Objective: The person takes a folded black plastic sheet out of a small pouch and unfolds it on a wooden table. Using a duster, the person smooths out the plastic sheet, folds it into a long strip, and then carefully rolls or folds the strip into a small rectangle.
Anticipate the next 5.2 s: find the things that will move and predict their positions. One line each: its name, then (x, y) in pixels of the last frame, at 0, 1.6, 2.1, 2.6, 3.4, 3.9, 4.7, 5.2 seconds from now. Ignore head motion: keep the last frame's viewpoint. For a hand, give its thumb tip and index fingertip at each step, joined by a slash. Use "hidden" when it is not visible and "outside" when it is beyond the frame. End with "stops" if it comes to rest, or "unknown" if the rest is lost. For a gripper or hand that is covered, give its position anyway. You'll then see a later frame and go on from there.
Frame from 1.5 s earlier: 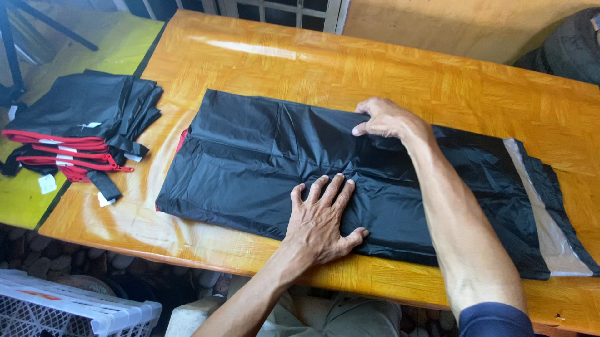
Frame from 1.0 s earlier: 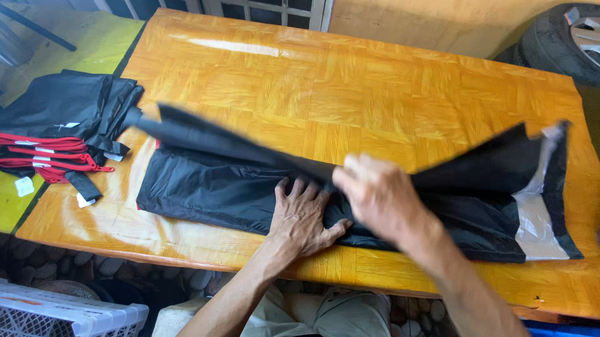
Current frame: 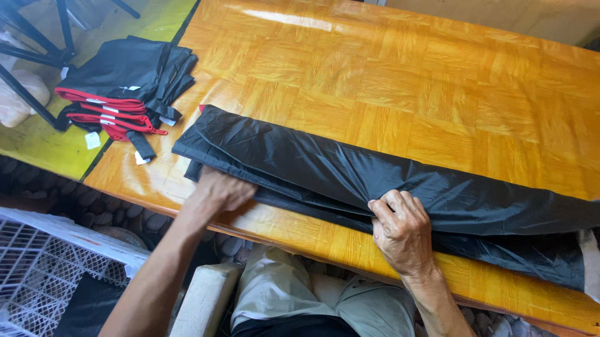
black plastic sheet with silver stripe: (384, 192) (355, 186) (368, 187) (366, 189) (357, 188) (349, 186) (368, 191) (383, 196)
left hand: (260, 173)/(252, 177) (349, 209)/(355, 211) (353, 210)/(357, 212) (352, 210)/(353, 216) (348, 210)/(354, 214) (348, 209)/(357, 208) (351, 210)/(356, 213) (360, 214)/(359, 219)
right hand: (375, 209)/(372, 209) (494, 270)/(454, 255) outside (588, 261)/(563, 259) outside outside (523, 273)/(580, 230) (486, 247)/(464, 230)

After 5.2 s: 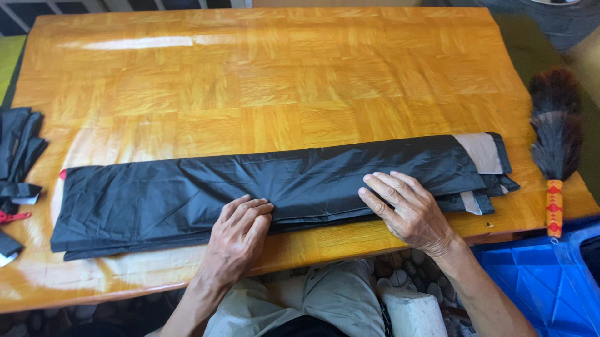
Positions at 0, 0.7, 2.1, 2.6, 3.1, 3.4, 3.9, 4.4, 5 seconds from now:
black plastic sheet with silver stripe: (281, 192) (288, 189) (269, 194) (267, 184) (269, 184) (270, 182) (265, 185) (266, 183) (279, 182)
left hand: (266, 218)/(268, 222) (270, 232)/(255, 209) (265, 235)/(274, 224) (260, 218)/(268, 212) (325, 188)/(324, 154) (323, 199)/(322, 155) (319, 200)/(320, 158) (321, 200)/(322, 156) (265, 191)/(244, 153)
right hand: (379, 202)/(359, 194) (286, 213)/(278, 209) (350, 209)/(339, 201) (365, 189)/(359, 195) (360, 190)/(359, 198) (357, 193)/(356, 199) (316, 158)/(322, 132) (364, 147)/(400, 125) (366, 149)/(401, 126)

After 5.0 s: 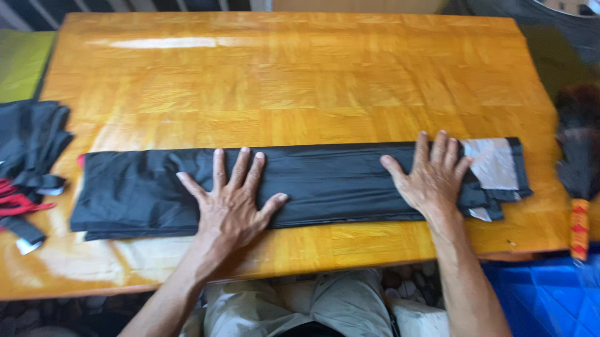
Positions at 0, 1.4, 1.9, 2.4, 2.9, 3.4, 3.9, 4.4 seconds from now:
black plastic sheet with silver stripe: (298, 187) (313, 187) (309, 187) (296, 188) (299, 188) (304, 189) (297, 188) (294, 188)
left hand: (285, 196)/(266, 157) (198, 180)/(166, 159) (173, 183)/(136, 156) (148, 186)/(137, 161) (128, 167)/(106, 157) (117, 149)/(111, 156) (86, 157)/(75, 157) (104, 207)/(93, 211)
right hand: (387, 159)/(424, 136) (228, 192)/(245, 149) (226, 197)/(244, 150) (161, 198)/(150, 167) (143, 214)/(151, 169) (139, 219)/(145, 168) (135, 229)/(145, 170) (135, 232)/(145, 169)

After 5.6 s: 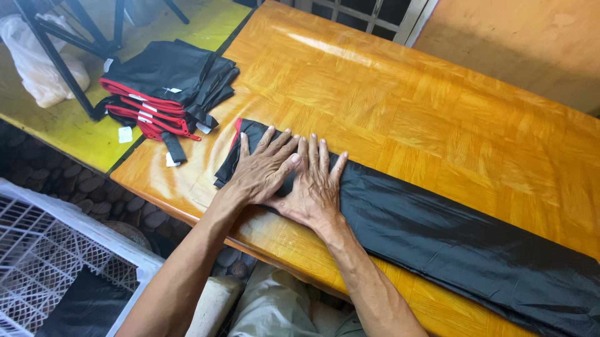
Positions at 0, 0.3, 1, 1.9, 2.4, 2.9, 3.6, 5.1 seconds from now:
black plastic sheet with silver stripe: (408, 227) (404, 225) (411, 223) (389, 217) (382, 214) (376, 212) (371, 207) (405, 222)
left hand: (298, 157)/(298, 136) (314, 186)/(300, 138) (349, 194)/(343, 153) (412, 227)/(407, 179) (440, 263)/(447, 208) (439, 265)/(450, 211) (437, 266)/(450, 212) (365, 205)/(353, 161)
right hand: (265, 198)/(301, 141) (300, 218)/(336, 163) (327, 224)/(361, 170) (407, 241)/(451, 200) (479, 248)/(522, 227) (546, 269)/(583, 261) outside (420, 211)/(444, 189)

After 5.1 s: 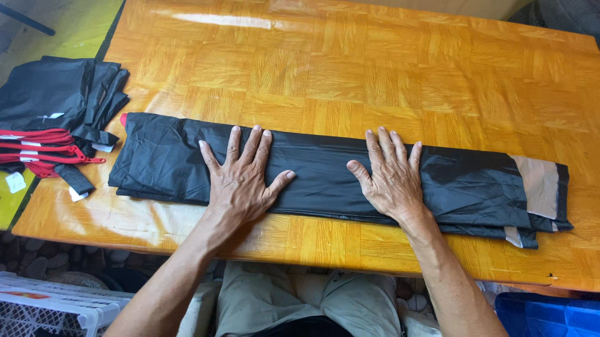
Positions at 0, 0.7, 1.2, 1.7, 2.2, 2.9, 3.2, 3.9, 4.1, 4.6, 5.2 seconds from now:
black plastic sheet with silver stripe: (337, 178) (339, 179) (340, 180) (326, 180) (330, 179) (327, 182) (328, 181) (338, 179) (333, 177) (318, 178) (302, 177)
left hand: (292, 174)/(269, 133) (261, 164)/(255, 134) (245, 169)/(220, 128) (209, 156)/(205, 128) (212, 157)/(179, 125) (214, 159)/(163, 118) (215, 161)/(163, 117) (283, 182)/(275, 138) (282, 184)/(267, 133) (273, 187)/(258, 134) (333, 201)/(333, 155)
right hand: (349, 162)/(368, 133) (260, 161)/(267, 132) (254, 167)/(264, 134) (203, 155)/(209, 126) (205, 177)/(204, 137) (192, 201)/(203, 136) (220, 208)/(232, 139) (257, 210)/(266, 145) (270, 211)/(280, 144) (323, 213)/(336, 147) (346, 209)/(360, 146)

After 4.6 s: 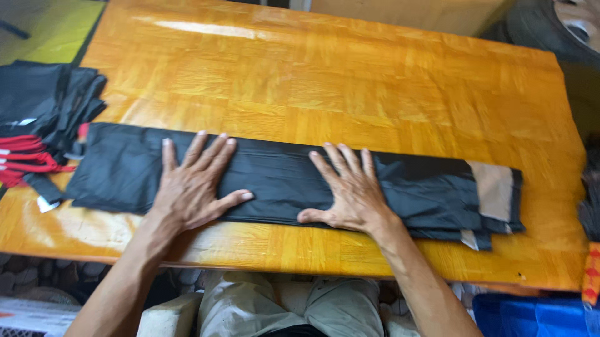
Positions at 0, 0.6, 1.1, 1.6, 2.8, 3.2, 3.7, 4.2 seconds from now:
black plastic sheet with silver stripe: (295, 184) (279, 184) (284, 183) (302, 183) (287, 184) (280, 185) (260, 182) (260, 184)
left hand: (250, 195)/(234, 142) (310, 208)/(309, 162) (339, 207)/(328, 164) (422, 194)/(443, 151) (430, 210)/(455, 182) (432, 225)/(453, 198) (440, 225)/(427, 166) (426, 191)/(433, 170)
right hand: (301, 219)/(312, 153) (323, 214)/(335, 152) (382, 205)/(409, 151) (402, 207)/(436, 149) (474, 185)/(482, 186) (479, 181)/(486, 176) (449, 211)/(440, 173) (478, 169)/(466, 152)

